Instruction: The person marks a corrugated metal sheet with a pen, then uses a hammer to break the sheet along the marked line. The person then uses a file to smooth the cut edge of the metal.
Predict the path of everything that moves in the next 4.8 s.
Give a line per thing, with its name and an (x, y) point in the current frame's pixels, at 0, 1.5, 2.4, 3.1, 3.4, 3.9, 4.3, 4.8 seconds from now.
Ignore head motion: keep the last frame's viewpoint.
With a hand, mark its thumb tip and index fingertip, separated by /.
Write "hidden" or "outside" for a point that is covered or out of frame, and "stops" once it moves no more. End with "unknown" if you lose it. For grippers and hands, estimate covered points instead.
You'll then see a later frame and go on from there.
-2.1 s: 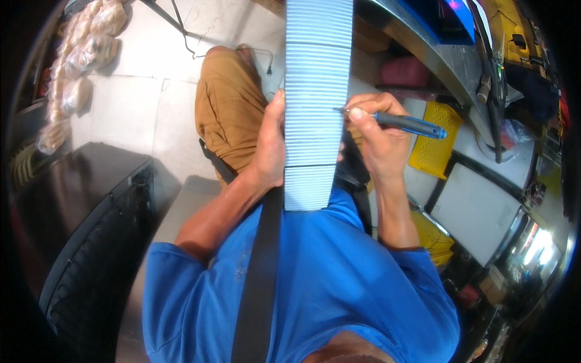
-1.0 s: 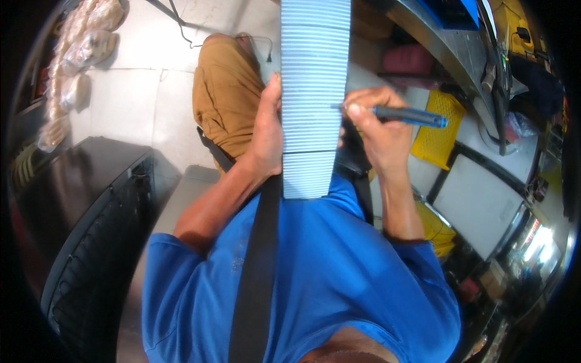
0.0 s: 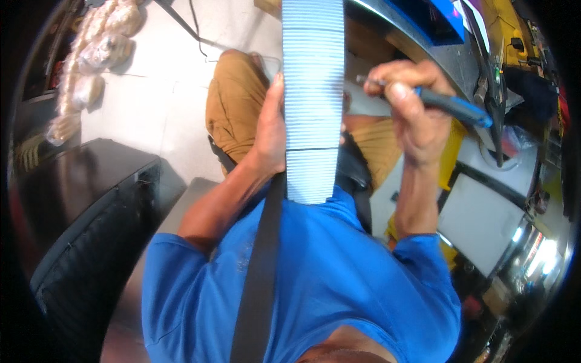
corrugated metal sheet: (314, 89) (324, 37) (333, 75) (338, 79) (334, 82) (338, 83) stops
blue and black screwdriver: (436, 100) (467, 86) (432, 94) (430, 97) (424, 103) (433, 98) stops
left hand: (273, 74)/(335, 88) outside outside/(368, 1) outside/(378, 8) outside/(368, 11) outside/(375, 12) outside/(377, 16) outside/(379, 17)
right hand: (386, 87)/(381, 80) (414, 60)/(408, 51) (388, 82)/(386, 70) (392, 82)/(387, 75) (386, 88)/(381, 80) (392, 84)/(388, 76) (388, 91)/(383, 83) (394, 86)/(390, 79)

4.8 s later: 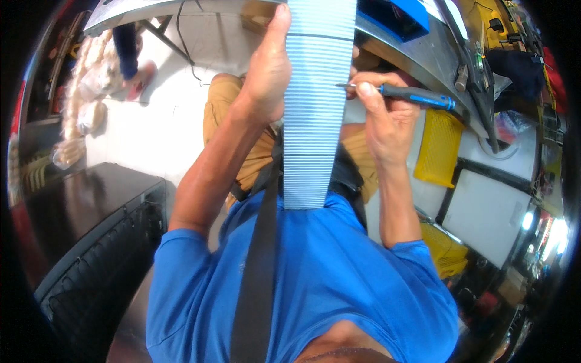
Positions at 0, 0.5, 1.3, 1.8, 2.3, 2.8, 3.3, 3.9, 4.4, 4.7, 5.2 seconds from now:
corrugated metal sheet: (315, 94) (315, 97) (316, 100) (319, 101) (322, 92) (311, 92) (257, 92) (236, 89) (231, 82) (274, 76) (409, 142)
blue and black screwdriver: (403, 93) (392, 117) (394, 117) (396, 119) (409, 108) (432, 91) hidden hidden hidden hidden hidden
blue plastic film sealer: (386, 11) (386, 11) (386, 11) (386, 11) (386, 11) (386, 11) (386, 11) outside outside outside outside
left hand: (276, 17)/(341, 26) (281, 21)/(338, 32) (290, 8)/(343, 33) (295, 8)/(349, 36) (279, 11)/(348, 24) (262, 20)/(336, 28) (213, 76)/(267, 56) (195, 83)/(242, 53) (194, 84)/(243, 53) (226, 73)/(298, 65) (394, 164)/(398, 143)
right hand: (361, 88)/(357, 82) (354, 104)/(352, 101) (353, 111)/(350, 107) (354, 113)/(352, 107) (372, 102)/(366, 96) (400, 82)/(392, 90) (435, 51)/(445, 61) outside outside outside (461, 114)/(455, 103)

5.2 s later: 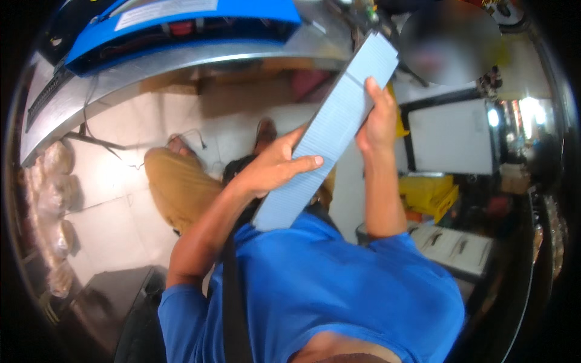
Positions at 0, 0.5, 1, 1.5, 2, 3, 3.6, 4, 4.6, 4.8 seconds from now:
corrugated metal sheet: (332, 132) (346, 103) (309, 77) (293, 71) (295, 68) (324, 120) (338, 135) (348, 111) (366, 57) (359, 55)
black cleaver knife: (341, 6) (341, 6) (341, 6) (341, 6) (341, 6) (384, 29) (385, 15) (391, 7) (435, 73) (423, 81)
left hand: (325, 161)/(323, 137) (305, 156)/(300, 99) (264, 94)/(286, 49) (229, 92)/(247, 46) (260, 93)/(267, 43) (297, 160)/(284, 118) (310, 167)/(298, 125) (319, 149)/(303, 105) (350, 76)/(349, 40) (336, 70)/(345, 33)
right hand: (369, 77)/(360, 69) (402, 74)/(395, 65) (369, 91)/(359, 87) (348, 86)/(334, 86) (359, 81)/(352, 89) (385, 63)/(396, 54) (381, 46)/(395, 46) (391, 23)/(391, 27) (436, 101)/(432, 97) (426, 114)/(425, 108)

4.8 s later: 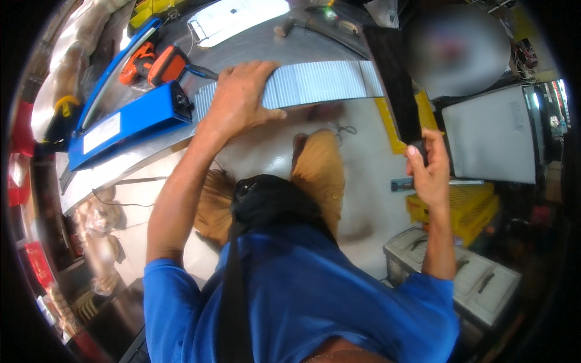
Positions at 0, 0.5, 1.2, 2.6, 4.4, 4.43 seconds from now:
corrugated metal sheet: (304, 83) (298, 86) (288, 87) (268, 82) stops
black cleaver knife: (399, 98) (402, 108) (361, 112) (338, 97) (300, 88) (298, 88)
left hand: (278, 113)/(276, 63) (278, 112)/(266, 61) (280, 117)/(279, 63) (282, 95)/(271, 50) (293, 79)/(296, 73) (294, 75)/(297, 69)
right hand: (412, 144)/(414, 132) (409, 147)/(404, 148) (400, 162)/(398, 124) (378, 132)/(386, 125) (393, 118)/(399, 106) (393, 119)/(399, 107)

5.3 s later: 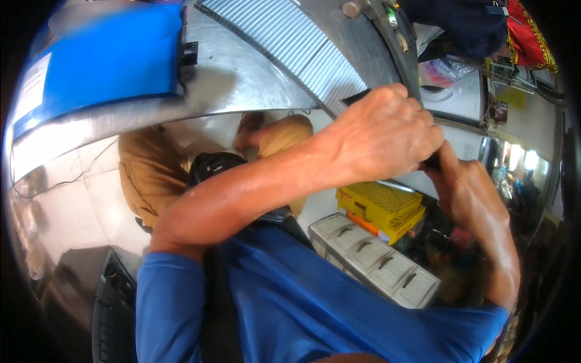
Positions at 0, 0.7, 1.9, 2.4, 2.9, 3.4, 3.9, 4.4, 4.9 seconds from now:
corrugated metal sheet: (286, 41) (286, 41) (319, 75) (322, 60) (314, 71) (323, 78) (319, 75) (314, 84) (321, 75)
black cleaver knife: (361, 96) (365, 112) (407, 137) (401, 143) (386, 148) (384, 125) (383, 108) (393, 123) (399, 144)
left hand: (414, 156)/(415, 137) (392, 157)/(392, 153) (322, 121)/(327, 39) (324, 99)/(337, 33) (313, 113)/(330, 48) (330, 122)/(365, 58) (320, 112)/(366, 52) (309, 119)/(357, 67) (320, 123)/(354, 74)
right hand: (431, 173)/(441, 156) (394, 175)/(405, 161) (399, 158)/(399, 154) (391, 164)/(388, 156) (390, 164)/(385, 144) (394, 142)/(397, 134) (393, 126)/(401, 127) (392, 150)/(386, 130) (399, 161)/(379, 138)

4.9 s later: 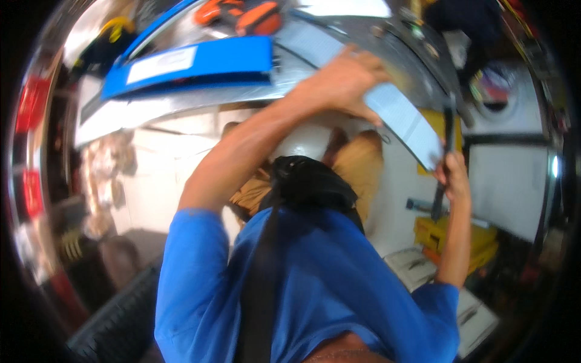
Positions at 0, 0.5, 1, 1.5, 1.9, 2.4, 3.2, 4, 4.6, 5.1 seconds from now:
corrugated metal sheet: (372, 86) (414, 127) (216, 123) (191, 102) (194, 100) (193, 97) (190, 99) stops
black cleaver knife: (449, 141) (494, 175) (361, 102) (304, 96) (315, 78) (321, 72) (313, 69) (303, 62) stops
left hand: (372, 120)/(390, 78) (421, 177)/(430, 140) (227, 146)/(209, 100) (188, 117)/(164, 97) (183, 114)/(167, 98) (183, 114)/(170, 100) (184, 111)/(166, 94) (176, 104)/(164, 91) stops
right hand: (449, 154)/(435, 141) (487, 184)/(478, 167) (342, 133)/(339, 100) (289, 115)/(301, 103) (291, 111)/(303, 100) (298, 111)/(312, 97) (287, 108)/(302, 97) (281, 95)/(296, 91) (283, 97)/(297, 92) (282, 101)/(296, 96)

